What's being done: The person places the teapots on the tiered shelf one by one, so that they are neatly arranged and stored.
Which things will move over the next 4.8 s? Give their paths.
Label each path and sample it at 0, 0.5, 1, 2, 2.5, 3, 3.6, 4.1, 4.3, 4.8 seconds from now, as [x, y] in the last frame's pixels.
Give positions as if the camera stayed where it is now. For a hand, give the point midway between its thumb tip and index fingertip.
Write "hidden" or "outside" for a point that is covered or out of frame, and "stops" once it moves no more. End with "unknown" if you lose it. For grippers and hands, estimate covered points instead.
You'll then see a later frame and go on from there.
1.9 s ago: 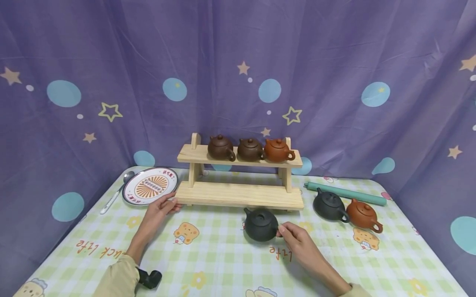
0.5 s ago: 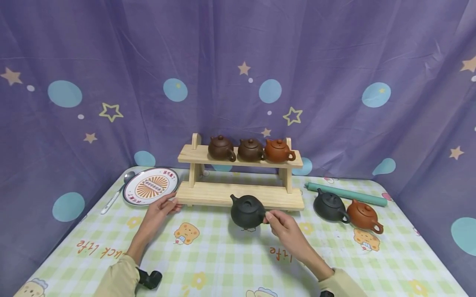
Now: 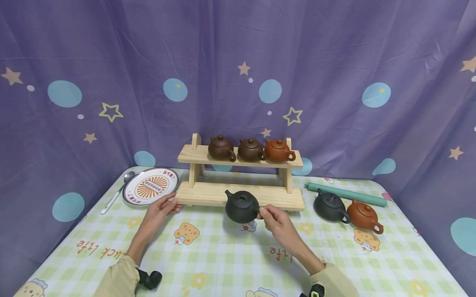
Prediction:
black teapot: [242, 207] [237, 204] [232, 200] [224, 192] [220, 190] [218, 188] stops
right hand: [254, 214] [248, 210] [243, 206] [232, 200] [228, 198] [225, 196] [222, 197] stops

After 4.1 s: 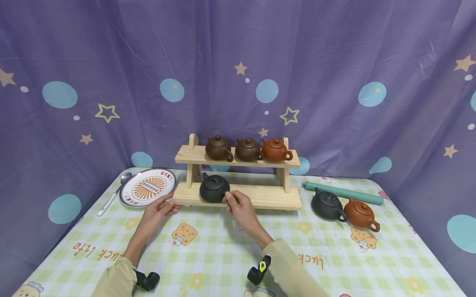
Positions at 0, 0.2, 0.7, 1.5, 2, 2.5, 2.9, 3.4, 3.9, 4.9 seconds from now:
right hand: [218, 197] [218, 197] [217, 197] [229, 197] [244, 201] [261, 206] [272, 209] [287, 213] [309, 214] [344, 214]

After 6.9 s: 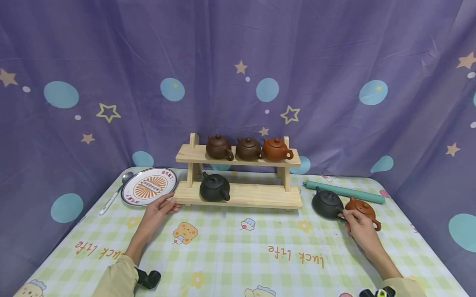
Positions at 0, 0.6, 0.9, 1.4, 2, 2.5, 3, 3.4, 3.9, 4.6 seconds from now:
black teapot: [328, 204] [328, 204] [328, 204] [328, 205] [328, 206] [326, 206] [324, 203] [322, 200] [319, 200] [304, 199]
right hand: [336, 212] [335, 212] [336, 213] [337, 213] [339, 214] [338, 213] [337, 211] [337, 209] [336, 208] [320, 207]

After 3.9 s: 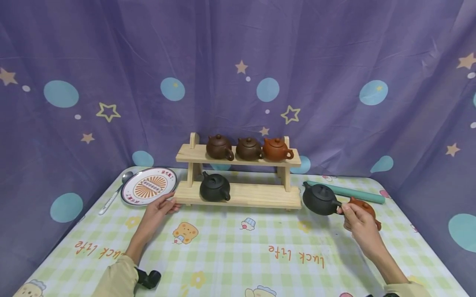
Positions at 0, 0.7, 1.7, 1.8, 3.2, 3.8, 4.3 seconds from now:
black teapot: [320, 200] [305, 199] [279, 198] [278, 198] [257, 194] [253, 192] [250, 192]
right hand: [336, 208] [320, 206] [293, 204] [291, 204] [268, 199] [263, 198] [259, 198]

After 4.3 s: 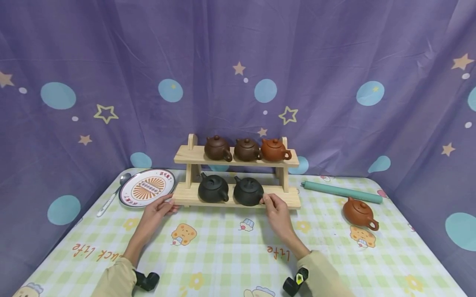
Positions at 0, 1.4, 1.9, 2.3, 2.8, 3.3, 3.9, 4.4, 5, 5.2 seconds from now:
right hand: [257, 198] [250, 196] [251, 195] [258, 195] [269, 196] [285, 201] [306, 206] [329, 210] [354, 214] [359, 216]

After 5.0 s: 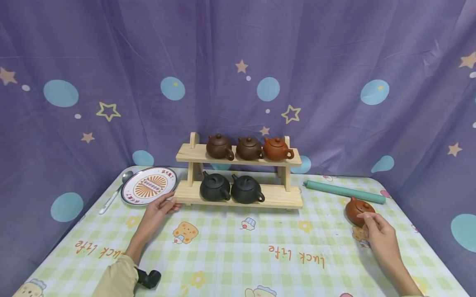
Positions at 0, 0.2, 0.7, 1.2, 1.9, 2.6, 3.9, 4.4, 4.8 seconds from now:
reddish-brown clay teapot: [361, 212] [361, 212] [361, 212] [361, 212] [361, 212] [361, 213] [358, 214] [351, 213] [345, 210]
right hand: [357, 214] [362, 216] [377, 219] [381, 221] [376, 224] [370, 221] [370, 223] [363, 222] [357, 220]

